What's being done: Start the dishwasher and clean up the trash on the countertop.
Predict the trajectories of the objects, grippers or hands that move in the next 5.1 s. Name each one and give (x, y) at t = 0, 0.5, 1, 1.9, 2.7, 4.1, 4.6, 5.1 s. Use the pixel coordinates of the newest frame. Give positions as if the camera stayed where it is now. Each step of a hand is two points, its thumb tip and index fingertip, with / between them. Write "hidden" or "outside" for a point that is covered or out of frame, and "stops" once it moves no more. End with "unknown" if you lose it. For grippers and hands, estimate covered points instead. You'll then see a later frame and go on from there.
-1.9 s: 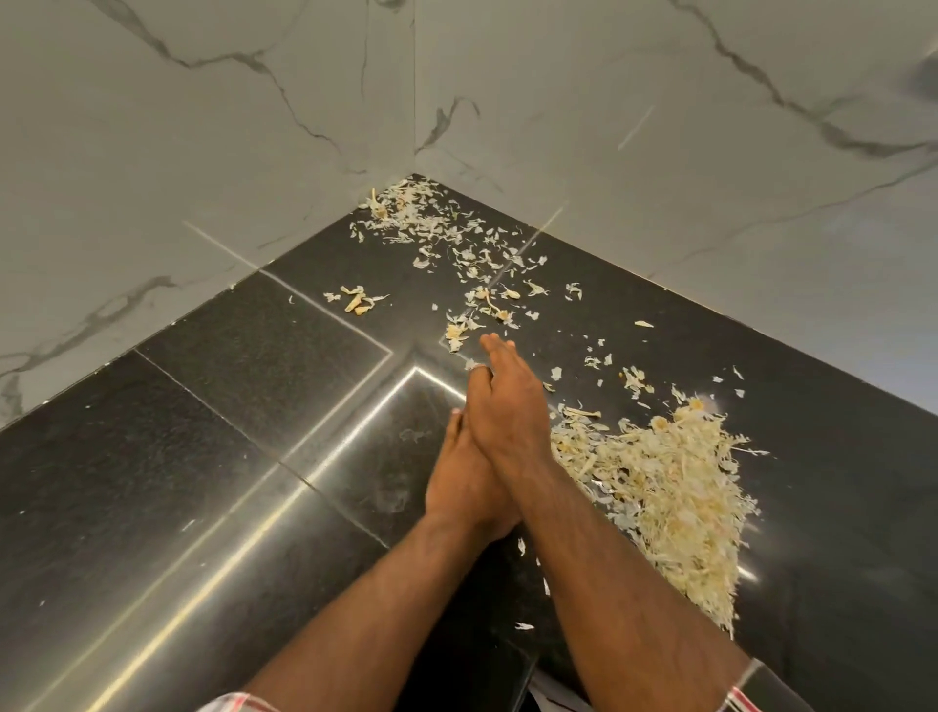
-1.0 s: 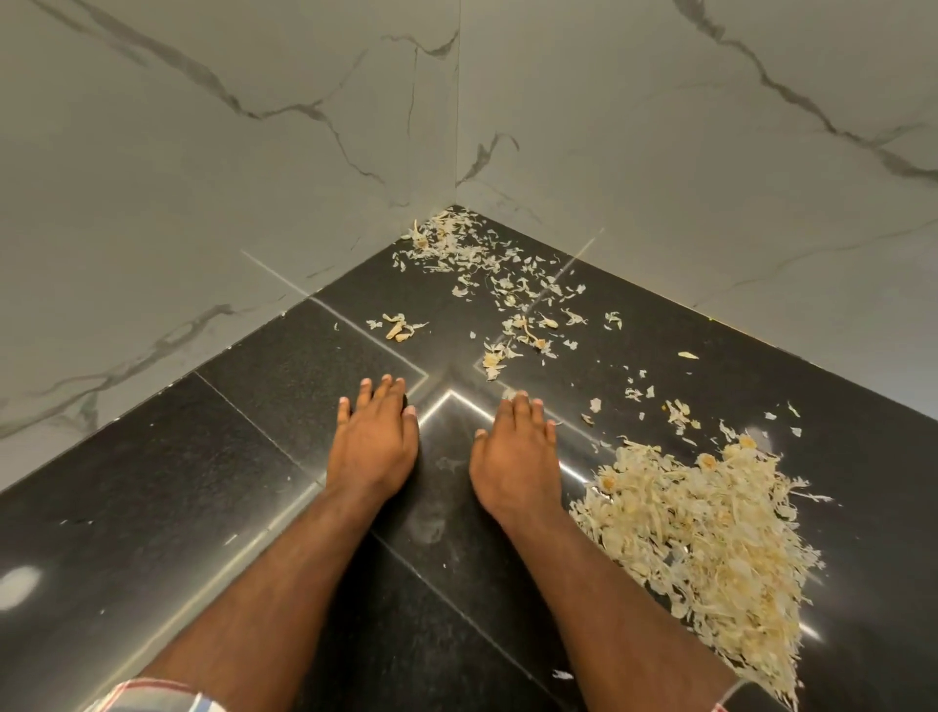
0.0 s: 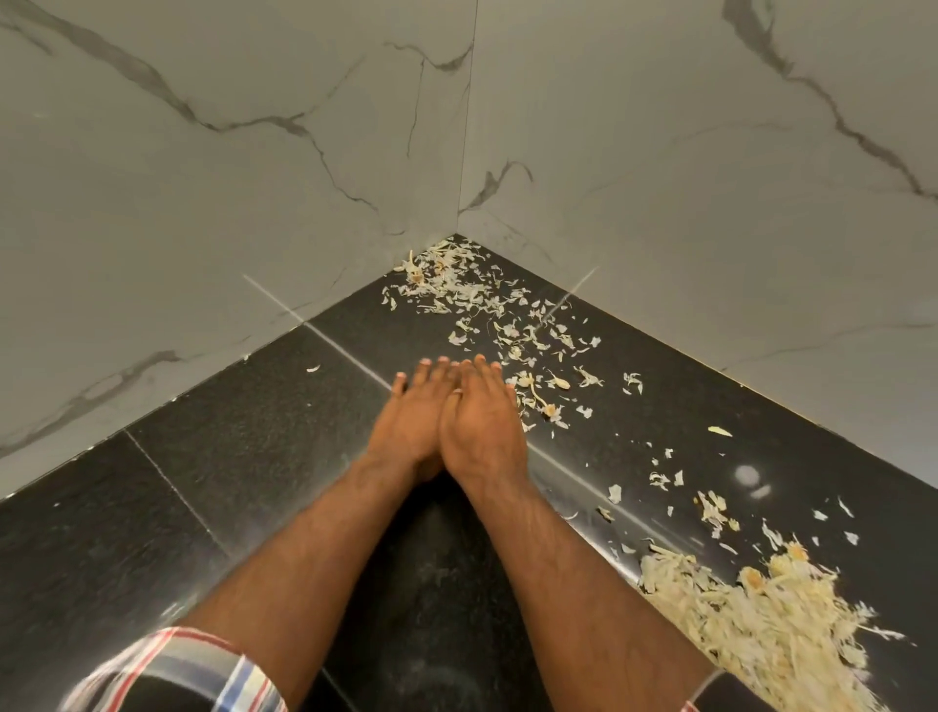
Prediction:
pile of garlic peels: (769, 631) (769, 631) (769, 631) (507, 343) (467, 290) (469, 309) (451, 310) (469, 313)
left hand: (468, 408)/(460, 354) (417, 367)/(394, 341) (496, 381)/(474, 349) (480, 366)/(465, 337) (447, 285)/(422, 265) (427, 269)/(408, 248) (391, 269)/(388, 245) (416, 269)/(410, 258)
right hand: (458, 386)/(466, 358) (500, 401)/(503, 371) (584, 374)/(590, 355) (557, 324)/(558, 303) (494, 279)/(485, 263) (463, 261)/(456, 247) (428, 262)/(412, 256) (461, 269)/(445, 266)

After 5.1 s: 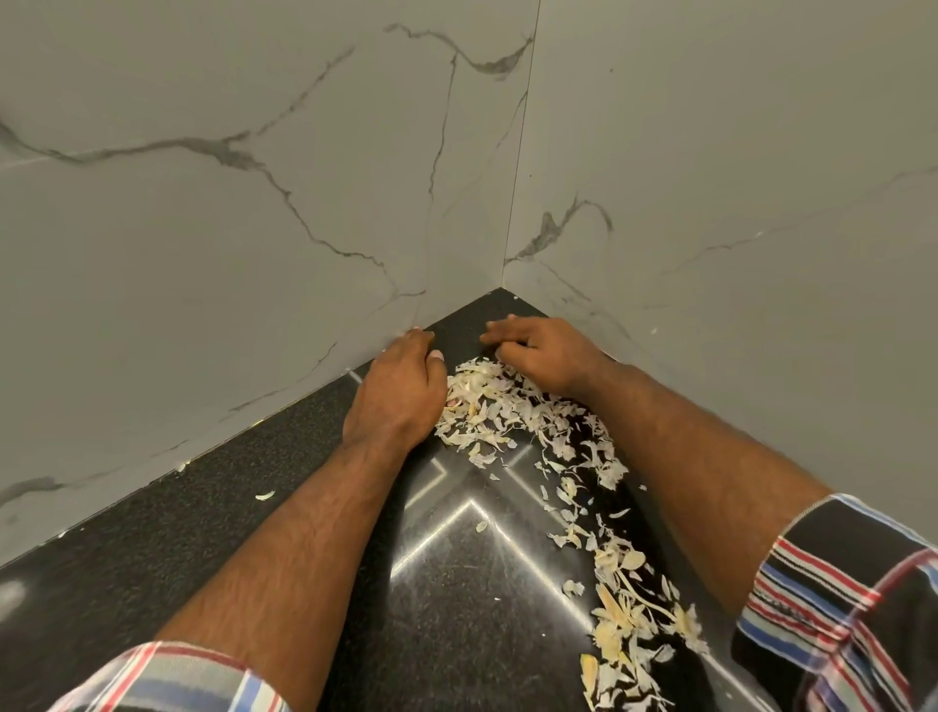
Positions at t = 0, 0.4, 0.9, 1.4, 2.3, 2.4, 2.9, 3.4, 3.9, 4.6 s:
pile of garlic peels: (506, 411) (557, 459) (548, 485) (649, 642) outside outside outside outside outside outside
left hand: (435, 346)/(430, 327) (511, 402)/(514, 372) (473, 388)/(464, 355) (620, 592)/(598, 517) (412, 502)/(400, 447) (415, 506)/(402, 451) (414, 502)/(403, 450) (315, 485)/(289, 432) outside/(603, 612) outside/(668, 650)
right hand: (499, 347)/(479, 337) (539, 392)/(515, 400) (561, 392)/(532, 385) (649, 572)/(595, 557) (508, 529)/(490, 507) (578, 573)/(585, 579) (568, 496)/(541, 485) (530, 580)/(500, 555) (703, 568)/(661, 538) outside/(826, 674)

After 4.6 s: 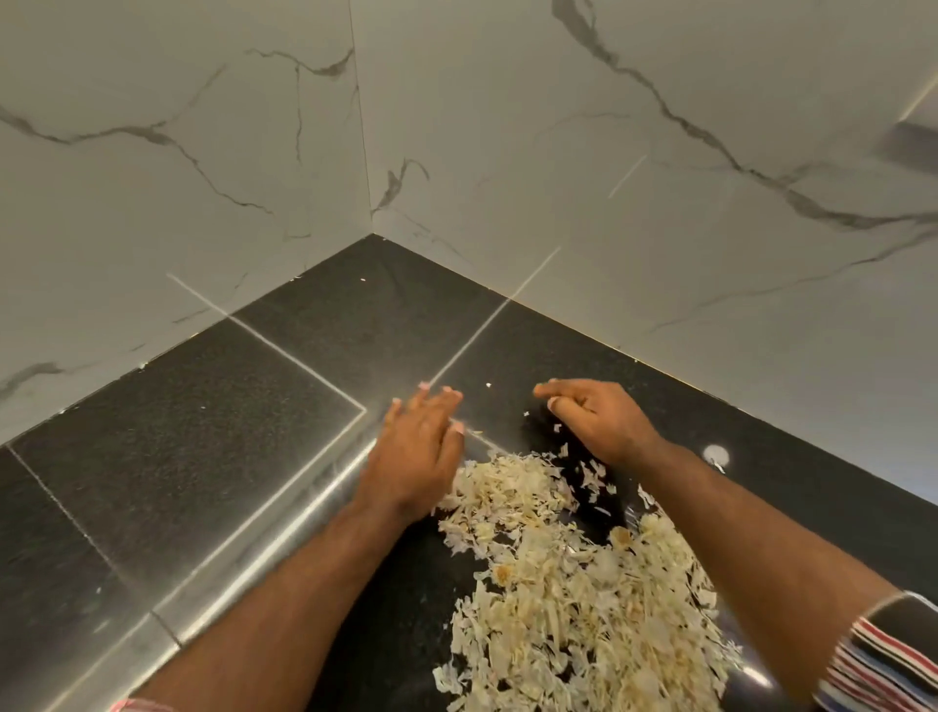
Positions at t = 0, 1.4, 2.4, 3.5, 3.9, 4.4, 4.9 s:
pile of garlic peels: (579, 602) (580, 631) (570, 626) (591, 634) (599, 636) (582, 623) (592, 587)
left hand: (456, 418)/(457, 389) (571, 466)/(581, 431) (568, 472)/(560, 428) (563, 580)/(559, 512) (536, 660)/(511, 582) (525, 634)/(497, 564) (585, 657)/(592, 609)
right hand: (553, 397)/(535, 387) (655, 496)/(619, 454) (616, 476)/(602, 442) (670, 612)/(696, 555) outside/(727, 684) (676, 665)/(708, 617) (630, 668)/(629, 625)

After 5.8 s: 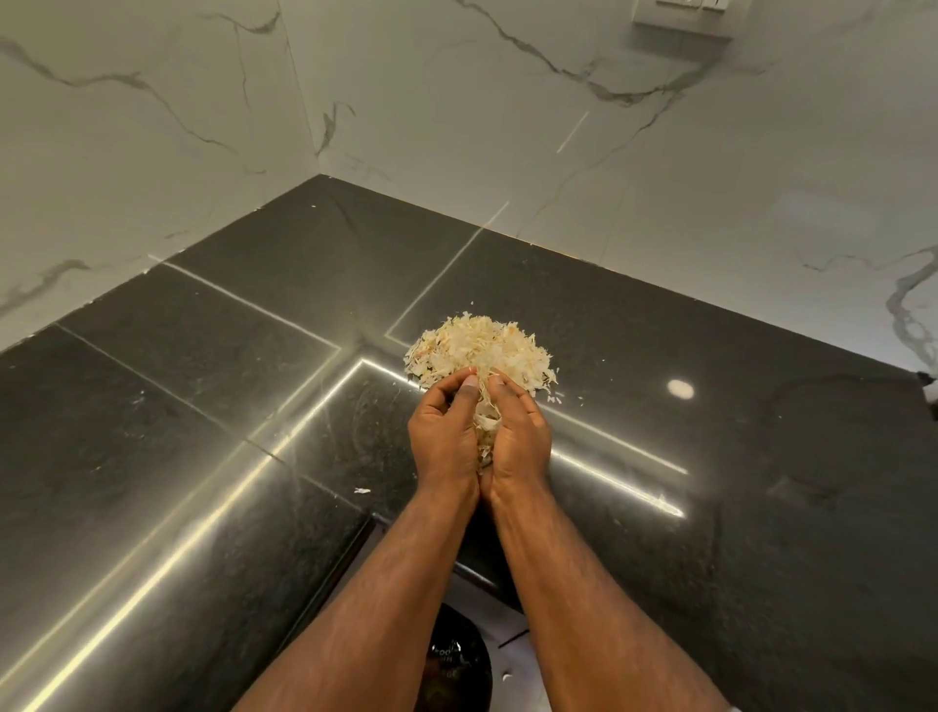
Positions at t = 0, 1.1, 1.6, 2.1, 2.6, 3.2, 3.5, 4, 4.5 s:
pile of garlic peels: (484, 396) (417, 702) (427, 687) (451, 544) (482, 360) (482, 360) (482, 360) (476, 365) (470, 366)
left hand: (476, 385)/(474, 373) (396, 698)/(399, 682) (402, 674)/(409, 676) (390, 669)/(412, 669) (390, 684)/(403, 671) (390, 565)/(395, 527) (389, 474)/(379, 447) (420, 393)/(410, 367) (440, 330)/(423, 306)
right hand: (484, 384)/(486, 375) (401, 691)/(396, 685) (441, 675)/(436, 669) (417, 683)/(406, 678) (395, 701)/(405, 657) (436, 604)/(441, 538) (430, 538)/(412, 503) (539, 380)/(543, 354) (487, 333)/(507, 311)

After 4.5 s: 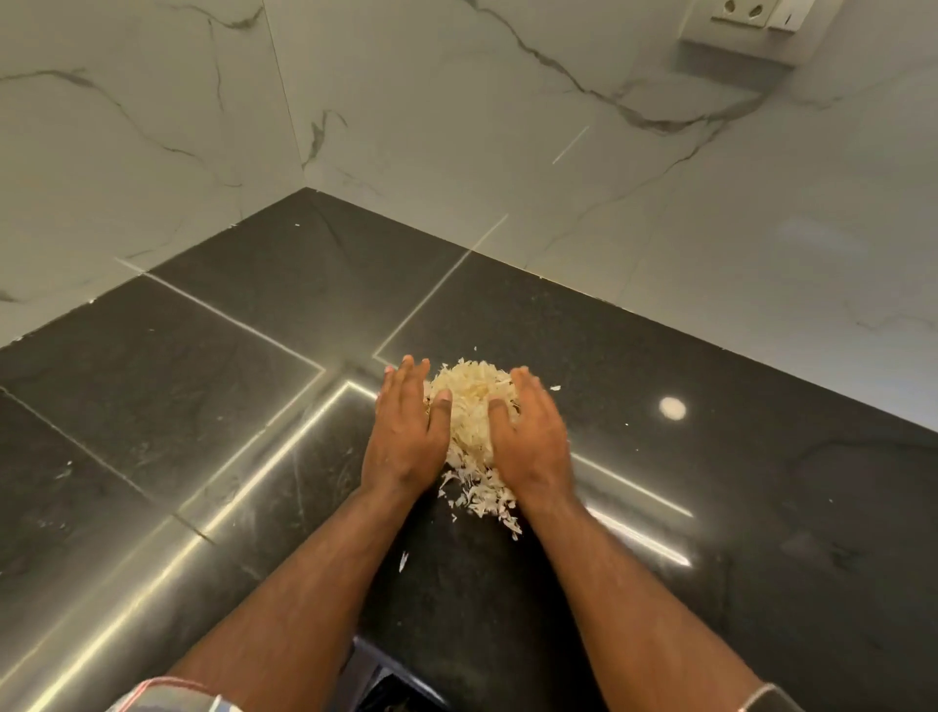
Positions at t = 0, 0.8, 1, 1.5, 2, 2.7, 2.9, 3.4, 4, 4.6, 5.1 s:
pile of garlic peels: (472, 418) (478, 473) (478, 475) (473, 428) (475, 445) (439, 537) (422, 630) outside outside (439, 648) (476, 498)
left hand: (441, 390)/(421, 357) (467, 408)/(468, 379) (460, 418)/(459, 387) (464, 405)/(476, 380) (458, 409)/(469, 386) (402, 538)/(413, 501) (387, 660)/(398, 614) outside outside outside outside
right hand: (497, 395)/(519, 365) (481, 415)/(469, 389) (496, 429)/(492, 399) (471, 410)/(466, 392) (467, 416)/(463, 397) (420, 546)/(409, 518) (410, 662)/(394, 630) outside outside outside outside

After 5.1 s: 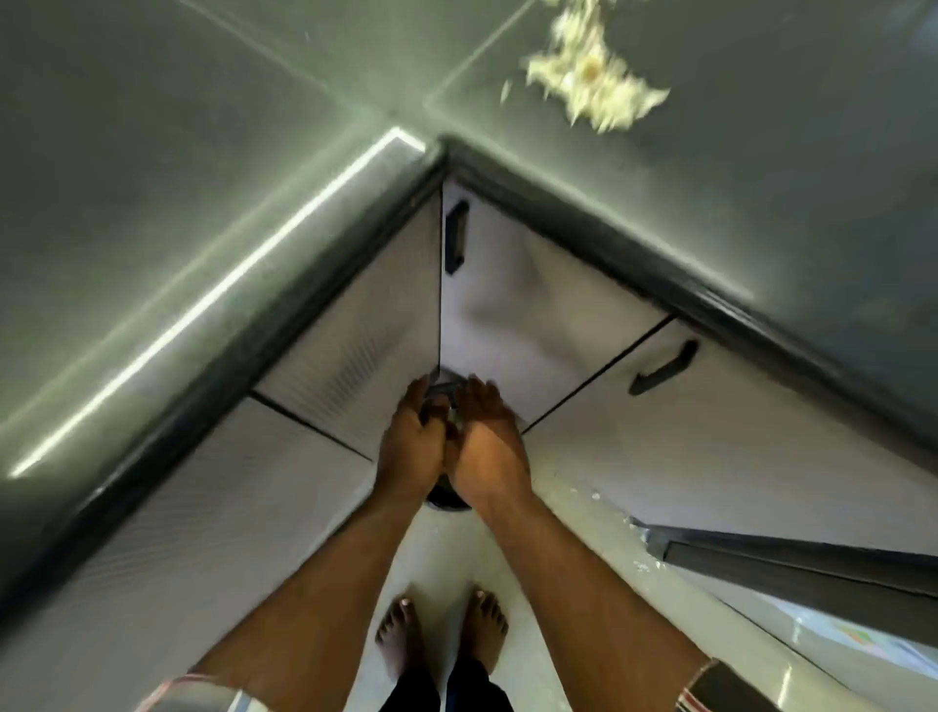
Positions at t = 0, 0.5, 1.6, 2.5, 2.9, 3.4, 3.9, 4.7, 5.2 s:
pile of garlic peels: (594, 81) (594, 81) (584, 24) (561, 81) (551, 104) (563, 97) (552, 102) (523, 84) (540, 70)
left hand: (439, 400)/(428, 371) (528, 181)/(508, 127) outside outside outside outside (530, 39)/(538, 28) (495, 1)/(520, 23) outside
right hand: (449, 416)/(457, 384) (539, 225)/(554, 150) (575, 58)/(533, 11) outside outside (627, 1)/outside (555, 98)/(599, 37) (534, 44)/(530, 38) outside

